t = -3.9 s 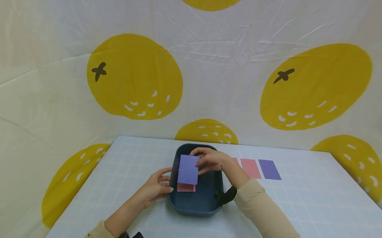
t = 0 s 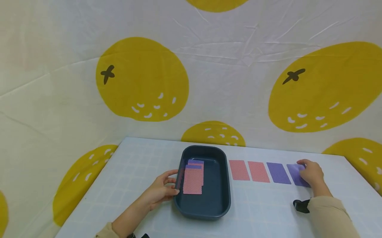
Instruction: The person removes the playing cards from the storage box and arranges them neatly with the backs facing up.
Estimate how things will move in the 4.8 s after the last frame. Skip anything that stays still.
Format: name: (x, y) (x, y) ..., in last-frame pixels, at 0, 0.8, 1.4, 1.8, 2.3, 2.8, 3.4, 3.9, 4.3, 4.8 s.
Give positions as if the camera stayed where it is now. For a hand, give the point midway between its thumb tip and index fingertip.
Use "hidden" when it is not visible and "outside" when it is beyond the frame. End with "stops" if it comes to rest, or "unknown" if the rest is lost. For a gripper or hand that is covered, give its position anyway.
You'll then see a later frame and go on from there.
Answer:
right hand: (304, 168) (294, 164) (239, 147) (216, 153) (196, 163) (192, 177) (191, 178) (192, 177) (192, 173) (193, 166)

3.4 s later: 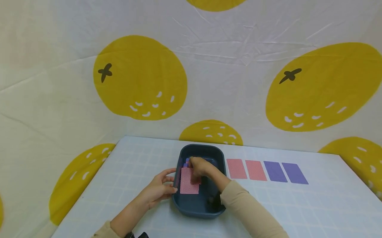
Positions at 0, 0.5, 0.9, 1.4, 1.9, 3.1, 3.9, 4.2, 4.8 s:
red-backed playing card: (190, 180) (190, 181) (190, 179) (189, 173) (196, 167) (232, 174) (245, 195) stops
right hand: (189, 176) (190, 175) (190, 171) (191, 164) (199, 158) (234, 165) (246, 186) (243, 189) (242, 187)

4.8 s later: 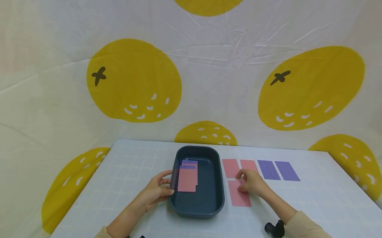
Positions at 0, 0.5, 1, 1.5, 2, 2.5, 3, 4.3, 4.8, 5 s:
red-backed playing card: (187, 180) (187, 180) (187, 180) (187, 180) (188, 178) (187, 177) (188, 172) (192, 169) (197, 165) (200, 165)
right hand: (238, 186) (234, 178) (210, 157) (192, 165) (188, 176) (189, 176) (191, 168) (193, 160) (200, 158) (203, 158)

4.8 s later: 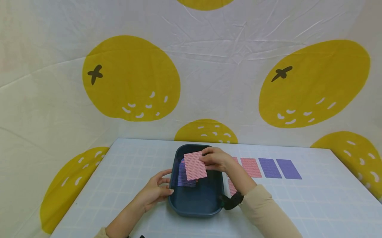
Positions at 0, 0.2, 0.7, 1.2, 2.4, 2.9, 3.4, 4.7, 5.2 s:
red-backed playing card: (195, 166) (198, 165) (207, 165) (218, 165) (251, 183) (260, 192) stops
right hand: (200, 158) (202, 157) (212, 157) (223, 158) (257, 177) (267, 187) (268, 189) (260, 181) (237, 166)

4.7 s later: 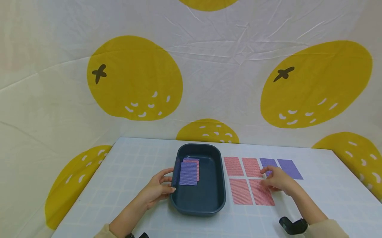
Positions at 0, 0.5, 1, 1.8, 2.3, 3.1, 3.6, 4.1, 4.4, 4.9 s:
right hand: (261, 181) (238, 165) (215, 157) (192, 169) (188, 173) (188, 172) (191, 168) (191, 165) (192, 162) (197, 160)

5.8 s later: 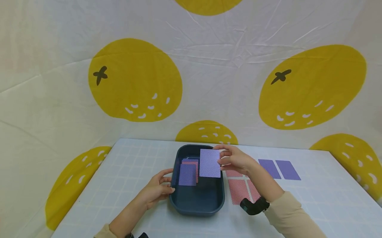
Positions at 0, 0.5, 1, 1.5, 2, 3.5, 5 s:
blue-backed playing card: (210, 163) (236, 167) (260, 179) (280, 191) (283, 196) (281, 194) (281, 194)
right hand: (216, 157) (240, 159) (262, 170) (284, 184) (286, 192) (281, 181) (191, 168)

